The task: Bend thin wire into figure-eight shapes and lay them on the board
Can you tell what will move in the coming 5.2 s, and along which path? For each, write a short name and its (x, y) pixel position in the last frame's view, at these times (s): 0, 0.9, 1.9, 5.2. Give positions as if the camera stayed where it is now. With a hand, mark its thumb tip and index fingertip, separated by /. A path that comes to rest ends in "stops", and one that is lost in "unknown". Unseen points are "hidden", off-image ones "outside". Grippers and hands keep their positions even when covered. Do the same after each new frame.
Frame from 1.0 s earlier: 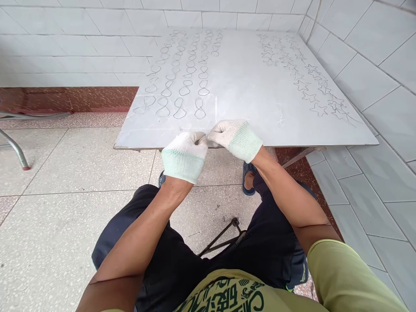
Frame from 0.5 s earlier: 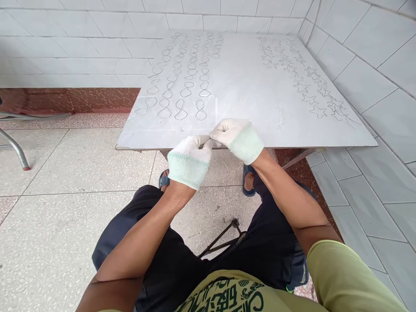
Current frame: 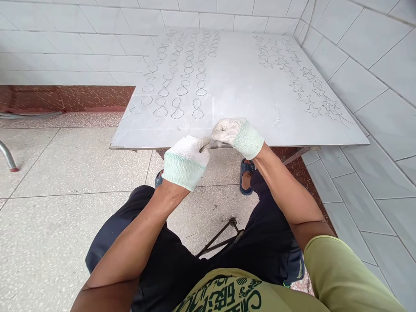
thin piece of wire: (211, 140) (210, 144) (207, 134) (194, 135)
right hand: (213, 136)/(218, 143) (211, 142)/(217, 149) (209, 132)/(215, 141) (183, 139)/(189, 149)

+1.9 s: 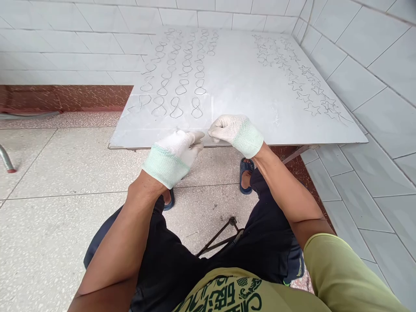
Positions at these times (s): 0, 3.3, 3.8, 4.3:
thin piece of wire: (206, 133) (193, 134) (191, 132) (191, 126)
right hand: (209, 131)/(214, 140) (182, 138)/(188, 148) (187, 136)/(187, 148) unknown

